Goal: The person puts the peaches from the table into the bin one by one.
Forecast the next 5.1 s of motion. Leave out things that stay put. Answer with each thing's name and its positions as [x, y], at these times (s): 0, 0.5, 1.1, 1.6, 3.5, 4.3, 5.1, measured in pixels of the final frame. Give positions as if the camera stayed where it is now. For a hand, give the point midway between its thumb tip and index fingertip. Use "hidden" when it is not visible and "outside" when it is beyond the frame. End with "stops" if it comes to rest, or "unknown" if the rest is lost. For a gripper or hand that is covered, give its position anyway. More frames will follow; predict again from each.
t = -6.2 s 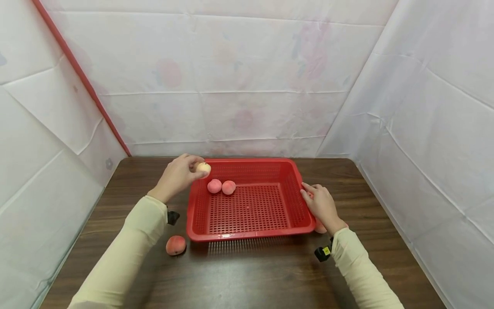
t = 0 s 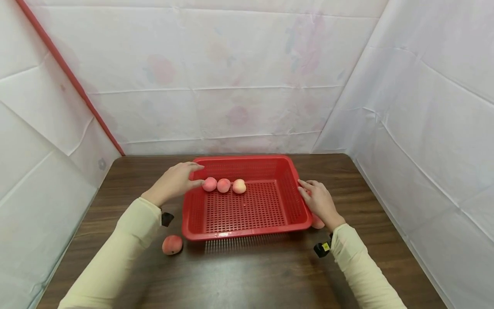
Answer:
pink-red peach: [172, 245] [172, 245] [172, 245] [172, 245] [171, 234] [164, 215] [165, 203]
left hand: [196, 175] [179, 182] [173, 204] [172, 224] [167, 236] [159, 217] [160, 202]

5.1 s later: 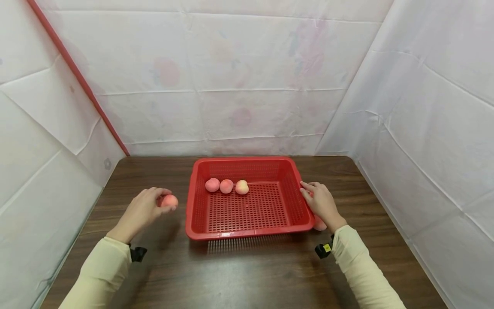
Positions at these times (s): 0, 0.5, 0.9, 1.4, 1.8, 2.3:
pink-red peach: [169, 203] [176, 191] [186, 182] [198, 176] [208, 172] [217, 170]
left hand: [164, 201] [170, 191] [179, 181] [192, 174] [203, 169] [213, 168]

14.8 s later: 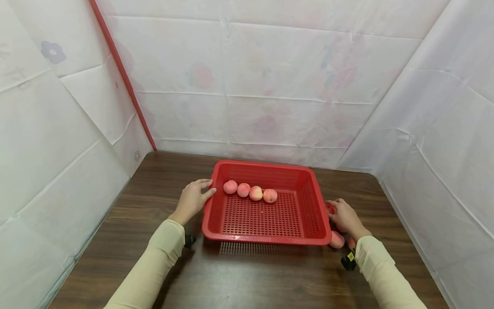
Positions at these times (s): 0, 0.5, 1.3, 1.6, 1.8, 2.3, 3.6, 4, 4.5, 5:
small red peach: [330, 209] [330, 208] [332, 205] [333, 201] [334, 197] [334, 187] [304, 176] [296, 181] [289, 188] [287, 195]
right hand: [320, 209] [319, 209] [323, 205] [326, 201] [327, 197] [327, 188] [296, 176] [287, 182] [280, 188] [279, 194]

